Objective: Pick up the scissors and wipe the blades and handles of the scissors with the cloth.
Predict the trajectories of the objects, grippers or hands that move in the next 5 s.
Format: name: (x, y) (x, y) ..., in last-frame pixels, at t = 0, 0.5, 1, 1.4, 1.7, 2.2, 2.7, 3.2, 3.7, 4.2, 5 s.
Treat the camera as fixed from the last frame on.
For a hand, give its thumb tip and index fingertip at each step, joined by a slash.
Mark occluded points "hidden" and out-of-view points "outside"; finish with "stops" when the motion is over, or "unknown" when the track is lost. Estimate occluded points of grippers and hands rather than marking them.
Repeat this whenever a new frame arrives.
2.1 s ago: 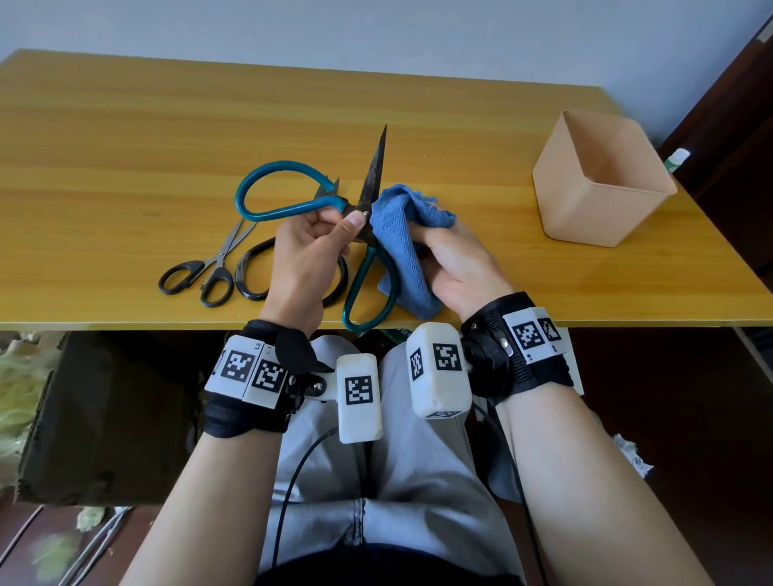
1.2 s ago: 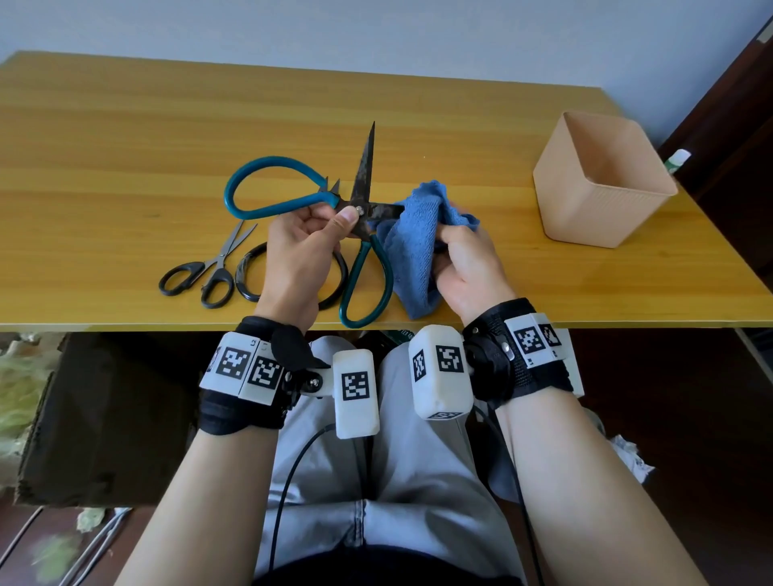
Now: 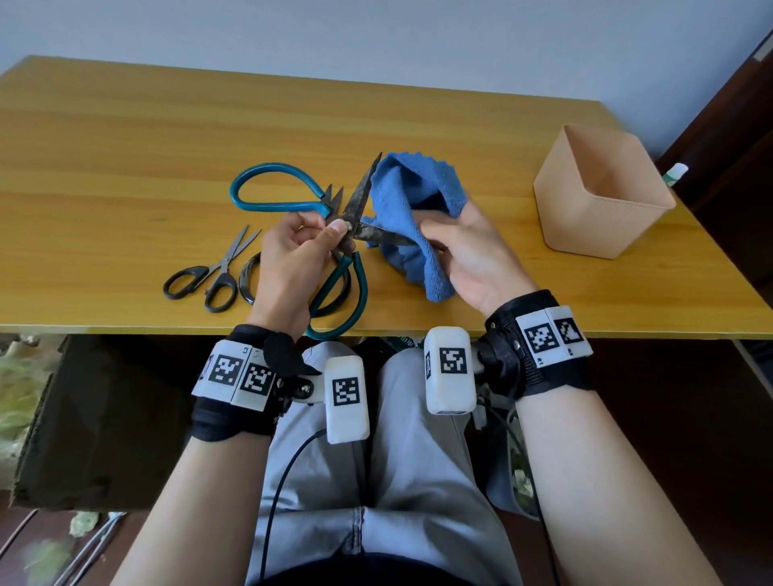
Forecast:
teal-handled scissors: (347, 228) (360, 239) (357, 235) (351, 235) (346, 231) (330, 223) (345, 226) (352, 231) (374, 231) (374, 236) (376, 238)
blue cloth: (413, 215) (406, 239) (403, 240) (405, 244) (407, 244) (431, 235) (427, 236) (431, 237) (416, 251) (415, 256) (415, 263)
left hand: (340, 220)/(327, 228) (360, 231)/(349, 231) (356, 224)/(347, 227) (349, 221)/(340, 225) (340, 221)/(333, 224) (323, 215)/(316, 221) (338, 216)/(329, 223) (345, 219)/(336, 222) (372, 218)/(360, 220) (370, 224)/(359, 228) (370, 228)/(359, 233)
right hand: (413, 230)/(418, 195) (387, 251)/(388, 216) (382, 252)/(387, 223) (388, 256)/(393, 227) (388, 255)/(396, 227) (449, 207)/(471, 193) (431, 269)/(434, 237) (445, 199)/(456, 189) (392, 246)/(406, 224) (386, 240)/(396, 221) (379, 255)/(391, 223)

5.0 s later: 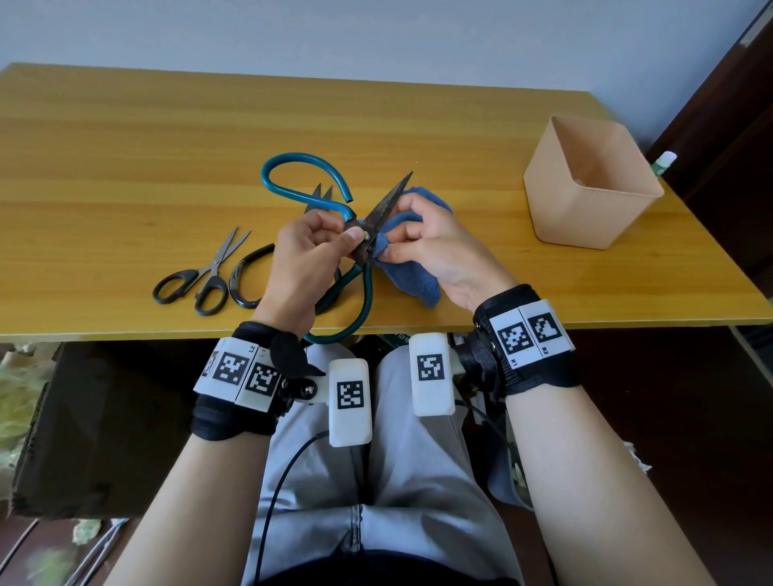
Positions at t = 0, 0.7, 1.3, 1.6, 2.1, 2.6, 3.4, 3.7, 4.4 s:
teal-handled scissors: (365, 236) (347, 230) (335, 220) (331, 213) (294, 211) (297, 209) (343, 242) (348, 247) (350, 242)
blue cloth: (406, 260) (405, 248) (405, 243) (407, 243) (417, 240) (414, 247) (392, 248) (388, 254) (386, 258)
left hand: (358, 226)/(347, 231) (339, 218)/(336, 223) (325, 209)/(323, 213) (320, 204)/(317, 208) (286, 201)/(285, 208) (288, 200)/(290, 206) (336, 230)/(331, 234) (344, 235)/(339, 236) (350, 234)/(348, 231)
right hand: (368, 253)/(379, 220) (381, 247)/(400, 231) (390, 240)/(411, 222) (400, 226)/(418, 214) (455, 215)/(431, 179) (377, 222)/(388, 212) (409, 223)/(415, 221) (392, 247)/(404, 234) (359, 244)/(376, 229)

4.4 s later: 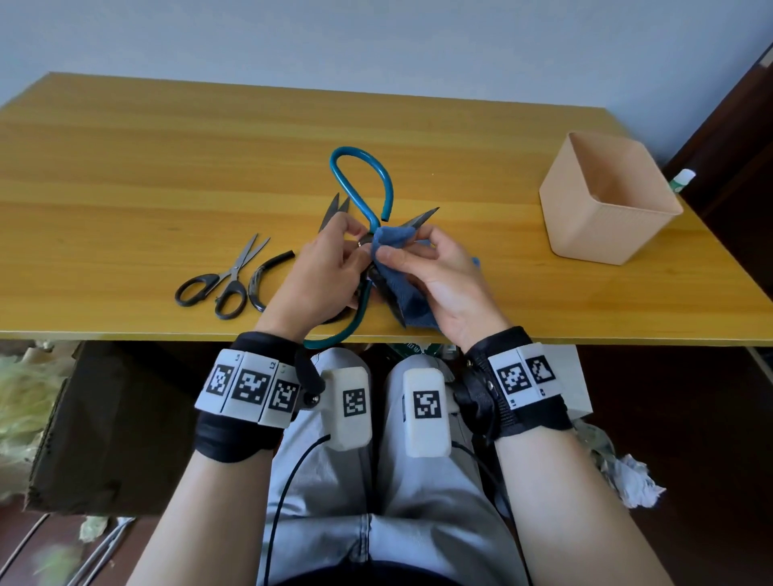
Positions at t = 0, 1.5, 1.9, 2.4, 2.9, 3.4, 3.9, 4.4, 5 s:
teal-handled scissors: (368, 251) (376, 277) (377, 276) (382, 276) (381, 272) (379, 283) stops
left hand: (369, 244)/(368, 241) (379, 270)/(378, 269) (376, 272)/(375, 271) (383, 271)/(381, 269) (381, 267)/(379, 265) (376, 246)/(387, 262) (373, 239)/(370, 260) (377, 241)/(375, 267) (384, 252)/(393, 253)
right hand: (378, 254)/(394, 239) (387, 274)/(387, 257) (380, 277)/(389, 257) (399, 273)/(401, 252) (403, 272)/(403, 250) (405, 266)/(399, 248) (404, 268)/(400, 250) (405, 272)/(399, 252) (405, 272)/(406, 250)

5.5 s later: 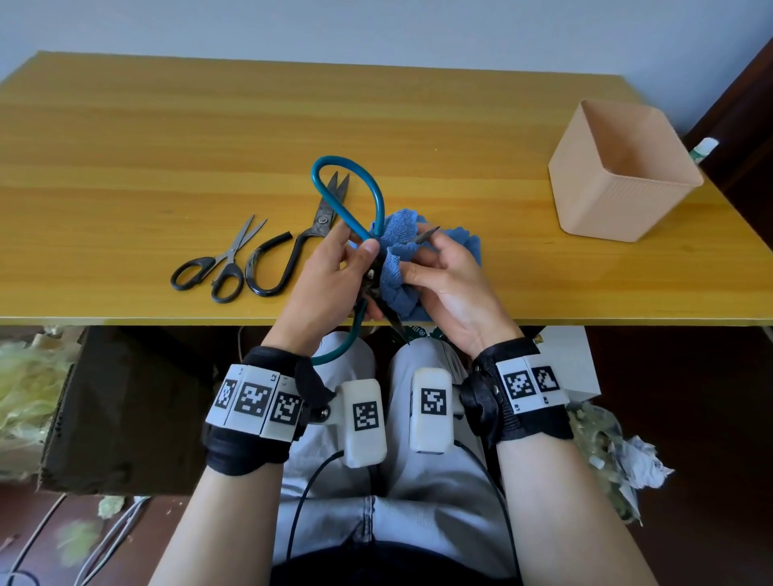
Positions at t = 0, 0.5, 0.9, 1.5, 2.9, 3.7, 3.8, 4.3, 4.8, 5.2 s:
left hand: (377, 238)/(383, 247) (380, 236)/(383, 244) (384, 236)/(386, 244) (383, 235)/(389, 243) (387, 234)/(390, 243) (385, 239)/(385, 248) (386, 239)/(384, 248) (376, 243)/(372, 260) (376, 241)/(369, 261) (373, 238)/(363, 260)
right hand: (393, 270)/(394, 236) (395, 255)/(399, 232) (396, 258)/(401, 231) (393, 263)/(402, 230) (407, 256)/(414, 226) (411, 257)/(423, 216) (412, 257)/(424, 216) (413, 249)/(422, 224) stops

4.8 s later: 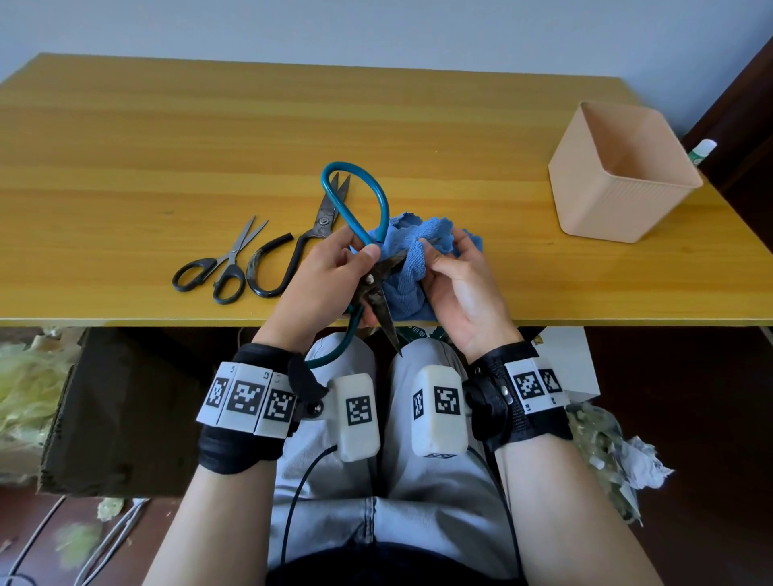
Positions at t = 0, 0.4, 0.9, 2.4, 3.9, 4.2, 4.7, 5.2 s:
teal-handled scissors: (371, 277) (369, 275) (369, 275) (354, 260) stops
blue cloth: (413, 256) (410, 254) (410, 253) (411, 272) (418, 268) (416, 274) stops
left hand: (378, 242)/(371, 262) (375, 239)/(365, 261) (372, 244)/(372, 261) (350, 240)/(346, 238) stops
right hand: (417, 246)/(425, 226) (416, 244)/(422, 226) (415, 247)/(425, 225) (383, 242)/(366, 225) (369, 245)/(357, 201) (364, 254)/(351, 211) stops

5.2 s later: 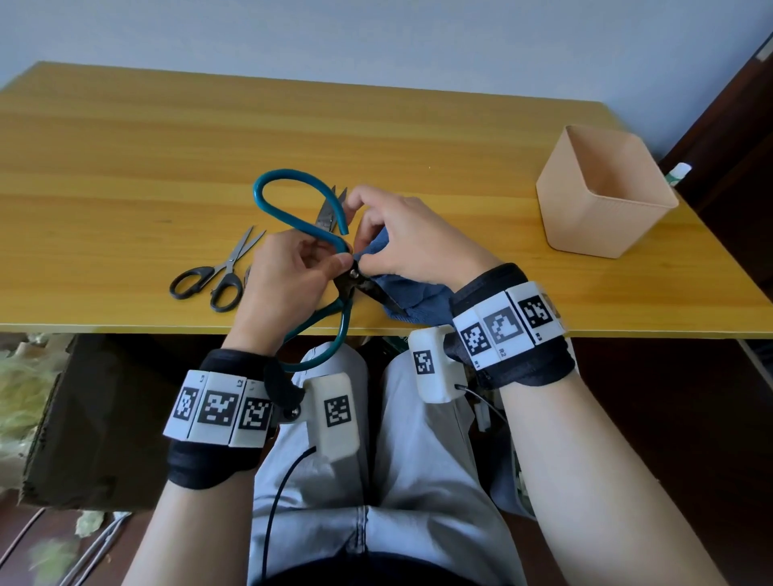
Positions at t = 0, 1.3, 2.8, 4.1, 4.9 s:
blue cloth: (408, 288) (415, 275) (420, 271) stops
right hand: (358, 264)/(348, 226) (370, 257)/(358, 217) (395, 237)/(387, 221) (381, 249)/(381, 246) (416, 210)/(419, 216)

